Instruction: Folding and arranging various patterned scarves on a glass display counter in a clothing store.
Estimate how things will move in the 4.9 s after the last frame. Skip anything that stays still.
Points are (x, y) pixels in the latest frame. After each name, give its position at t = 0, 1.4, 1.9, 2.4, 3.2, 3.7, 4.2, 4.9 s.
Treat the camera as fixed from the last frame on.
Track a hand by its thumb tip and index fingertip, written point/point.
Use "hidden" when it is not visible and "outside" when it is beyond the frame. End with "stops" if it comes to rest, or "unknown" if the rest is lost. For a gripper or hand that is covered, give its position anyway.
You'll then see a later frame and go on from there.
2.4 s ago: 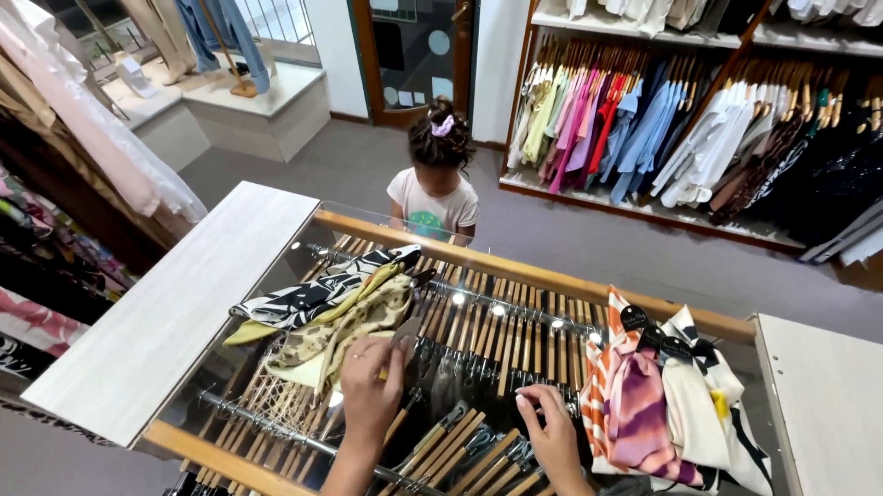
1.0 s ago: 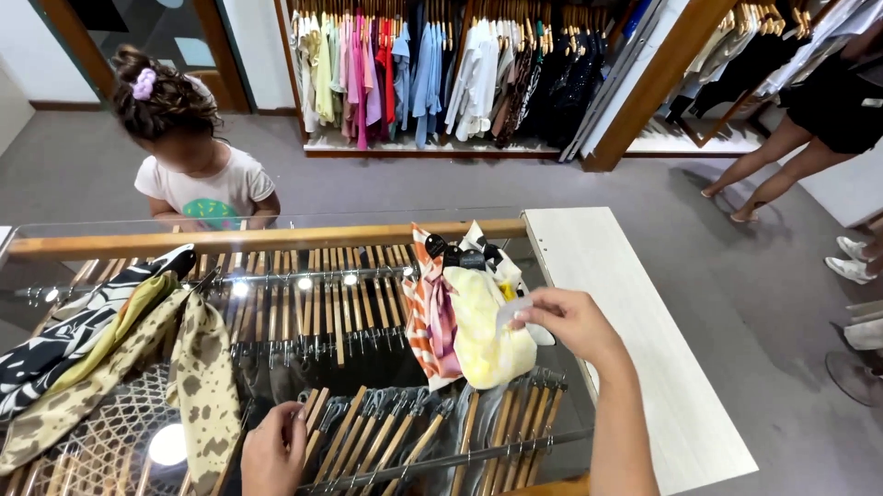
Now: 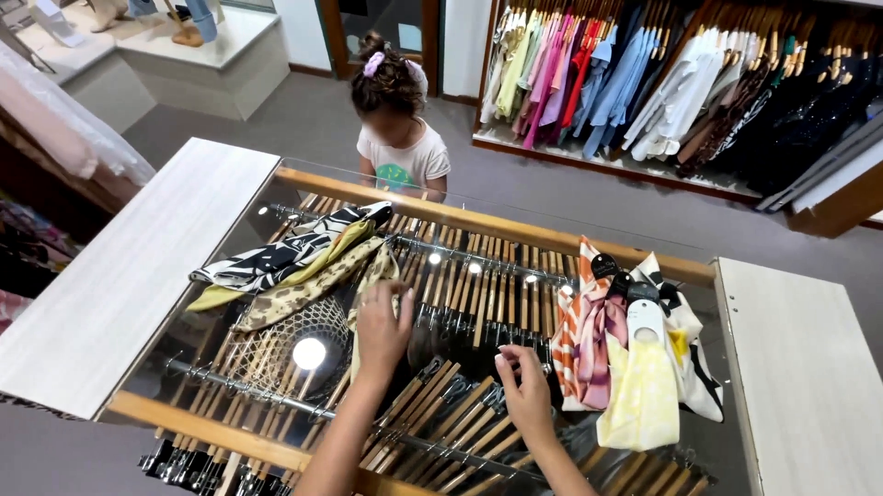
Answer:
beige leopard-print scarf: (331, 282) hidden (661, 361) (622, 351) stops
olive green scarf: (310, 266) (310, 266) (310, 266) (310, 266) (310, 266) (310, 266) (411, 323) (705, 287)
right hand: (500, 362)/(500, 352) (612, 368)/(608, 357) (777, 415)/(758, 406) (677, 267)/(672, 261) (471, 325)/(469, 307) (478, 324)/(472, 310) (481, 311)/(478, 284) (814, 278)/(826, 264)

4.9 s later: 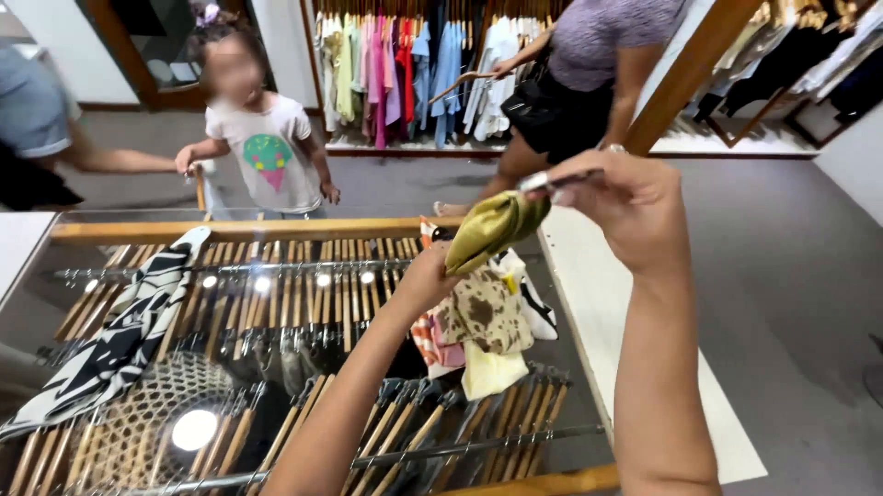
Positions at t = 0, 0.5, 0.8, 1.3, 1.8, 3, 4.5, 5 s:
pale yellow scarf: (493, 372) (493, 372) (493, 372) (493, 372) (493, 372) (493, 372) (491, 383) (301, 465)
beige leopard-print scarf: (486, 311) (486, 311) (486, 311) (486, 311) (486, 311) (486, 311) hidden (254, 348)
olive green scarf: (494, 229) (502, 314) (485, 318) (506, 302) (506, 302) (506, 302) (483, 327) (300, 410)
black-and-white patterned scarf: (117, 335) (117, 335) (117, 335) (117, 335) (107, 357) (364, 312) (444, 315) (231, 355)
pile of orange-striped, pink and other scarves: (435, 338) (435, 338) (435, 338) (435, 338) (435, 338) (435, 338) (436, 265) (246, 313)
left hand: (472, 278)/(475, 259) (384, 378)/(382, 359) (309, 432)/(307, 416) (250, 409)/(254, 401) (223, 287)/(156, 264) (336, 386)/(332, 373) (451, 273)/(422, 288) (310, 358)/(263, 340)
right hand: (533, 197)/(535, 184) (497, 263)/(497, 268) (460, 266)/(465, 245) (349, 352)/(349, 331) (340, 349)/(341, 324) (401, 233)/(403, 236) (448, 298)/(482, 293) (272, 364)/(291, 355)

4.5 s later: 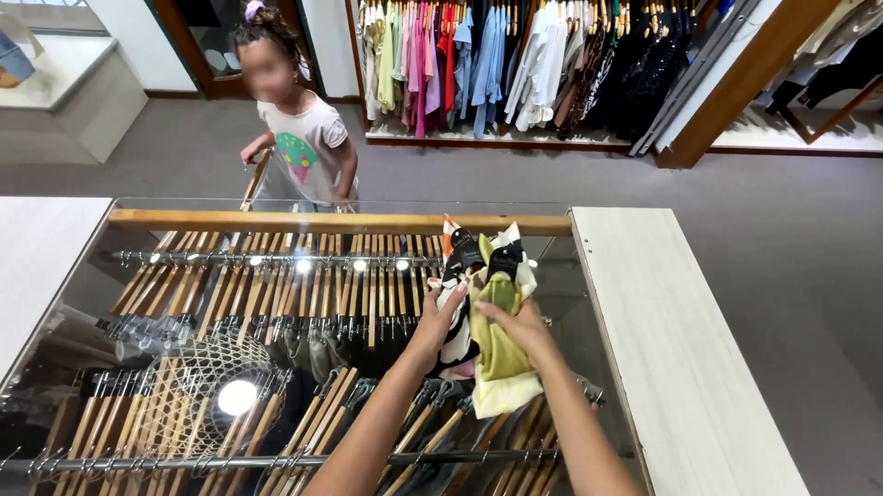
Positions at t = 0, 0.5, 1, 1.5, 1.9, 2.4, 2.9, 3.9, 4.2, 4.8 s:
pale yellow scarf: (504, 397) (305, 462) (147, 459) (163, 456) stops
beige leopard-print scarf: hidden (274, 344) hidden hidden hidden hidden (218, 361) stops
olive green scarf: (499, 338) (309, 406) (238, 401) (267, 393) (267, 393) (267, 393) (267, 393) (267, 393) (267, 393) (273, 364)
black-and-white patterned scarf: (458, 324) (245, 349) (199, 333) (185, 367) (183, 370) (183, 333) (417, 325) (354, 337) stops
pile of orange-striped, pink and other scarves: (455, 269) (264, 307) (154, 310) (176, 345) stops
left hand: (467, 282)/(439, 291) (318, 360)/(280, 335) (227, 377)/(171, 319) (173, 400)/(127, 359) (143, 402)/(137, 384) (277, 378)/(281, 336) (418, 348)/(419, 298) (270, 382)/(264, 366) (242, 318)/(237, 314) (293, 378)/(245, 351)
right hand: (463, 306)/(502, 301) (285, 360)/(306, 351) (231, 361)/(267, 340) (266, 327)/(281, 309) (256, 311)/(266, 299) (265, 266)/(270, 245) (455, 314)/(453, 302) (407, 411)/(410, 368) (396, 381)/(403, 339) (420, 367)/(422, 345)

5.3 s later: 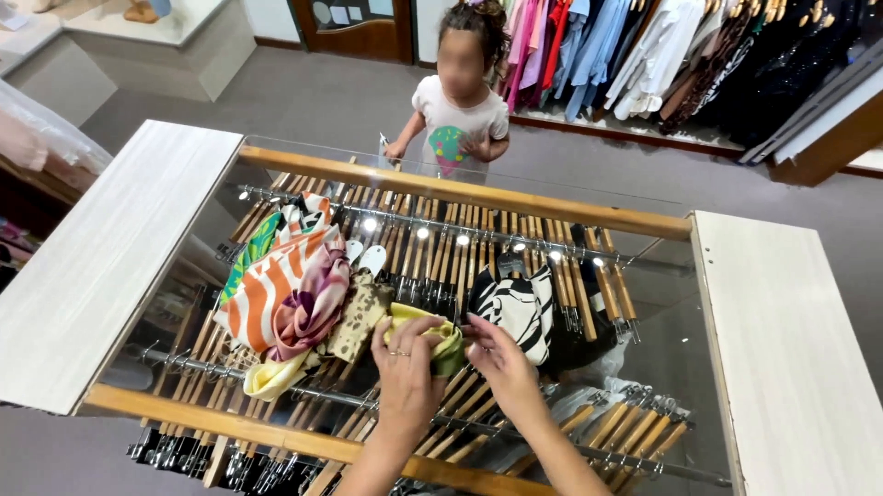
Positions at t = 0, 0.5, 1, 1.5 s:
olive green scarf: (430, 339) (478, 340) (534, 304) (586, 314)
left hand: (454, 349)/(437, 340) (431, 388)/(448, 377) (462, 410)/(447, 356) (423, 374)/(418, 353)
right hand: (472, 351)/(468, 321) (546, 295)/(551, 296) (639, 226)/(646, 223) (622, 312)/(619, 307)

